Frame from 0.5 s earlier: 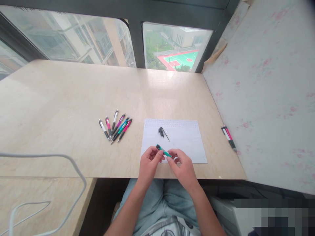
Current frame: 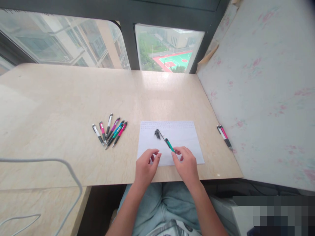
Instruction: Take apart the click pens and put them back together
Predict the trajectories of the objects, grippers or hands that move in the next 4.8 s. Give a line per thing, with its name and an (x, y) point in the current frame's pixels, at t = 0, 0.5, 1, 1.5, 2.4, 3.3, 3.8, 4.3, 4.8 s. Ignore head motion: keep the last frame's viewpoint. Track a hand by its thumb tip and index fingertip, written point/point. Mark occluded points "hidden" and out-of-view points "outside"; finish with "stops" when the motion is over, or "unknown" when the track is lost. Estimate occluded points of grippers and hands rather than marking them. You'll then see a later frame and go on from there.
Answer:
green pen barrel: (170, 145) (169, 135) (168, 136) (168, 136) (168, 136) (151, 150) (157, 153) stops
left hand: (160, 155)/(160, 154) (160, 157)/(161, 158) (159, 157)/(161, 158) (154, 156)/(159, 154) (153, 157)/(158, 156) (154, 151)/(156, 151) (158, 154)/(160, 153) stops
right hand: (175, 153)/(172, 151) (172, 139)/(171, 139) (175, 146)/(175, 143) (176, 154)/(174, 153) (176, 152)/(174, 149) (169, 154)/(166, 152) (166, 136)/(165, 134) (167, 140)/(167, 142) (167, 156)/(167, 156)

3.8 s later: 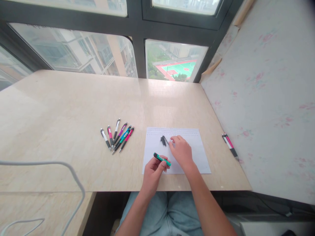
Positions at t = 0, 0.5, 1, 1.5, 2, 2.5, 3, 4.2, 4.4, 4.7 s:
thin ink refill: (167, 141) (167, 141) (167, 141) (167, 141) (167, 141) (167, 141) (176, 146) (182, 164) (182, 164) (178, 165)
right hand: (172, 142)/(170, 141) (173, 147)/(173, 149) (174, 163)/(173, 163) (174, 165)/(173, 166) (174, 164)/(173, 165) (173, 149)/(173, 149) (180, 153)/(179, 155) (190, 166)/(189, 166) (190, 166)/(189, 165) (183, 167)/(182, 167)

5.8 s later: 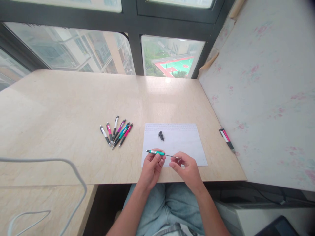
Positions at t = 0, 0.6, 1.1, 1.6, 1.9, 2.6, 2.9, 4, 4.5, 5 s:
right hand: (170, 162)/(172, 162) (173, 142)/(169, 141) (167, 138)/(165, 133) (167, 137)/(164, 134) (167, 139)/(164, 133) (167, 138)/(163, 136) (173, 138)/(170, 138) (181, 158)/(179, 158) (182, 158)/(180, 158) (174, 158)/(173, 153)

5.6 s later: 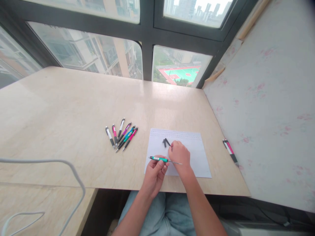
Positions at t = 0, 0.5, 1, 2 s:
black inner pen tube: (168, 143) (191, 159) (193, 166) (180, 165)
left hand: (163, 161)/(163, 159) (166, 161)/(165, 159) (168, 162)/(166, 159) (170, 163)/(168, 160)
right hand: (172, 148)/(172, 149) (194, 166)/(194, 163) (198, 170)/(194, 168) (183, 167)/(182, 170)

